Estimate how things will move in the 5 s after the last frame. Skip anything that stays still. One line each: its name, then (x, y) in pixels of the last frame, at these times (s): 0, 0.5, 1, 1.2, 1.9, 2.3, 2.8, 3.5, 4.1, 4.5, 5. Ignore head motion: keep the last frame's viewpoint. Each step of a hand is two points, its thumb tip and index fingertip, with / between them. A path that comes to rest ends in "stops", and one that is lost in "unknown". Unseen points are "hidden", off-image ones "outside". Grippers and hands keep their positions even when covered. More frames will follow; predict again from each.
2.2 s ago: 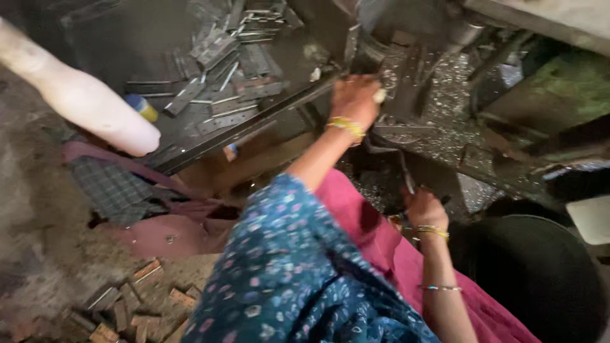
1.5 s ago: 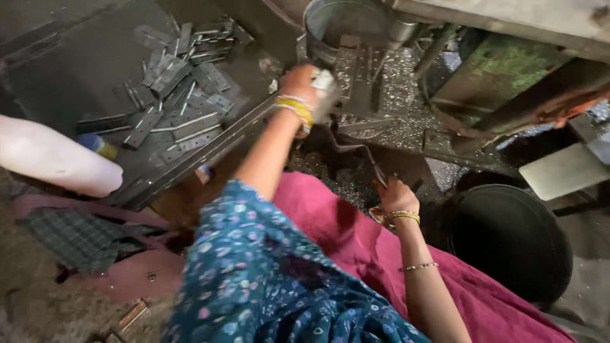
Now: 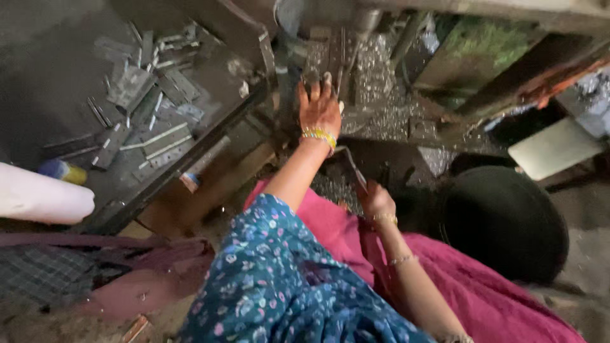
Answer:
bent metal lever handle: (353, 166) (354, 164) (354, 161) (355, 158) (354, 152) (354, 151) (355, 163) (353, 164) (355, 154) (354, 160) (357, 166)
steel hinge: (333, 71) (339, 67) (337, 60) (340, 58) (339, 105) (343, 73) (337, 70) (335, 69) (339, 59) (337, 53) hidden
left hand: (343, 101)/(334, 85) (342, 89)/(338, 77) (338, 82)/(338, 71) (341, 77)/(338, 66) (333, 111)/(330, 97) (350, 92)/(341, 91) (344, 91)/(336, 79) (341, 86)/(337, 77) (336, 83)/(332, 68) (335, 83)/(332, 80) (341, 75)/(336, 65)
right hand: (356, 184)/(368, 188) (359, 184)/(369, 192) (360, 189)/(367, 187) (362, 178)/(374, 185) (359, 170)/(371, 166) (362, 172)/(373, 167) (358, 179)/(371, 182) (354, 181)/(368, 186) (357, 177)/(371, 180) (355, 182)/(369, 186) (355, 188)/(366, 190)

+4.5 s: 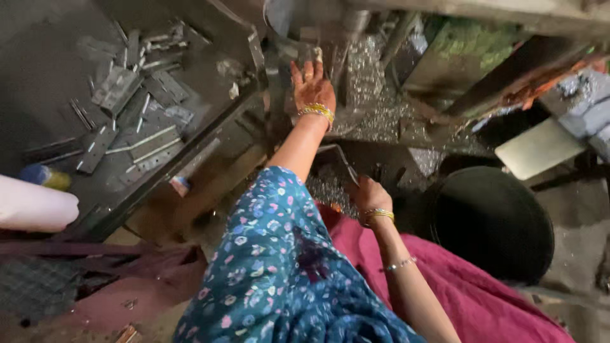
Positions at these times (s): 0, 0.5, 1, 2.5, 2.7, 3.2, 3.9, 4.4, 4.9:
bent metal lever handle: (345, 162) (349, 167) (354, 152) (345, 164) (347, 159) (347, 158) (345, 166) stops
steel hinge: (154, 146) (154, 146) (164, 138) (328, 67) (329, 63) (328, 66) (330, 61) (329, 56) (329, 53)
left hand: (326, 85)/(323, 82) (331, 77)/(326, 67) (175, 145)/(156, 123) (339, 97)/(326, 85) (332, 100)/(328, 96) (329, 98)/(325, 94) (328, 81)/(326, 73) (332, 73)/(330, 61) (332, 71)/(330, 69)
right hand: (347, 183)/(360, 187) (347, 189)/(357, 192) (358, 174)/(376, 176) (348, 181)/(361, 186) (348, 177)/(364, 184) (349, 178)/(363, 186) (349, 182)/(361, 187) (350, 179)/(364, 188) (347, 183)/(359, 192)

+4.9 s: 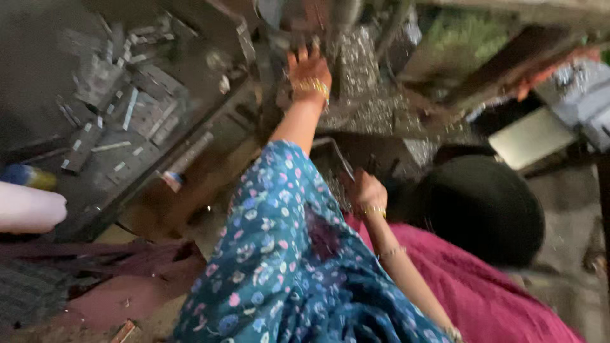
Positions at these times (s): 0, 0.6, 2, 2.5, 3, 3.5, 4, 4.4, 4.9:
bent metal lever handle: (340, 156) (339, 155) (339, 158) (340, 155) (340, 152) (343, 157) (348, 145) stops
steel hinge: (321, 43) (322, 37) (323, 65) (324, 53) (320, 47) hidden hidden hidden hidden
steel hinge: (162, 121) (162, 121) (162, 121) (162, 121) (162, 121) (162, 121) (173, 116) (239, 79) (323, 52)
left hand: (324, 61)/(322, 60) (324, 64)/(321, 60) (325, 93)/(318, 86) (324, 77)/(322, 74) (321, 74)/(320, 67) (319, 70)/(314, 54) (161, 119)/(145, 103) (229, 84)/(228, 69) (335, 102)/(321, 88)
right hand: (341, 175)/(354, 184) (341, 174)/(354, 182) (341, 174)/(354, 178) (343, 177)/(355, 180) (344, 179)/(358, 181) (347, 182)/(352, 180) (352, 166)/(367, 169) (350, 167)/(365, 171) (348, 162)/(364, 167)

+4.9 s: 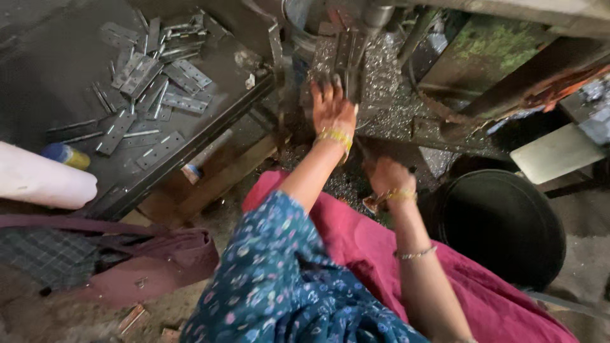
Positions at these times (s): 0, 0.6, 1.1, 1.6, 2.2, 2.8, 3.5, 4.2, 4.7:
steel hinge: (348, 55) (349, 52) (347, 48) (349, 46) (345, 105) (346, 76) (348, 57) (348, 55) hidden
left hand: (355, 106)/(343, 91) (347, 91)/(342, 82) (344, 78)/(342, 69) (347, 69)/(345, 58) (344, 114)/(344, 101) (355, 109)/(344, 89) (347, 85)/(340, 73) (346, 78)/(344, 67) (352, 74)/(349, 59)
right hand: (364, 165)/(380, 172) (360, 184)/(375, 180) (366, 184)/(372, 183) (362, 183)/(372, 187) (363, 168)/(374, 163) (367, 165)/(379, 162) (361, 175)/(376, 183) (359, 178)/(372, 182) (360, 192)/(371, 190)

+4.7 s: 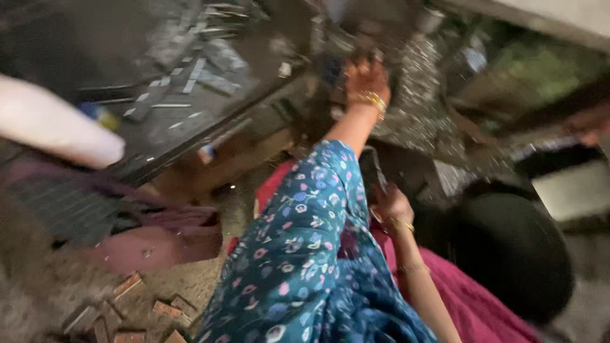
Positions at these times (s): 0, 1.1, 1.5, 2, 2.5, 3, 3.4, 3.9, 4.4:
bent metal lever handle: (377, 166) (384, 158) (378, 160) (383, 157) (380, 161) (375, 167) (375, 161) (378, 151) (377, 158)
steel hinge: (225, 55) (229, 59) (366, 74) (385, 59) (387, 57) (386, 54) (386, 53) (376, 95) (381, 81)
left hand: (385, 79)/(384, 63) (224, 60)/(210, 49) (353, 91)/(361, 85) (378, 98)/(372, 84) (381, 91)/(374, 76) (379, 78)/(379, 67) (379, 77)/(377, 72) (373, 120)/(368, 99) (388, 99)/(378, 96)
right hand: (372, 198)/(383, 197) (382, 182)/(397, 188) (378, 183)/(390, 191) (382, 181)/(393, 188) (380, 184)/(388, 186) (380, 183)/(389, 191) (379, 181)/(392, 190) (379, 168)/(394, 170) (379, 176)/(389, 175)

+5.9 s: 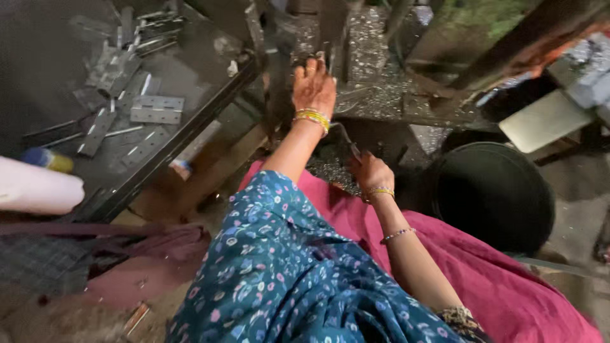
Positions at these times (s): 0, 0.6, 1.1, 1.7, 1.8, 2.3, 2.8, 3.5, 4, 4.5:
steel hinge: (328, 55) (327, 47) (329, 35) (329, 26) hidden hidden hidden hidden hidden hidden
steel hinge: (157, 110) (157, 110) (157, 110) (157, 110) (157, 110) (154, 111) (179, 81) (333, 34) (333, 21) (333, 24)
left hand: (332, 77)/(327, 76) (331, 71)/(326, 71) (329, 55)/(326, 51) (331, 46)/(327, 41) (333, 48)/(327, 43) (181, 108)/(179, 98) (188, 79)/(191, 72) (339, 79)/(329, 71) (332, 77)/(327, 76) (332, 66)/(328, 65)
right hand: (349, 159)/(362, 162) (352, 158)/(365, 163) (354, 166)/(368, 164) (352, 159)/(366, 165) (351, 166)/(363, 168) (359, 154)/(375, 154) (355, 154)/(372, 158) (357, 147)/(374, 152) (354, 153)/(369, 160) (353, 160)/(366, 165)

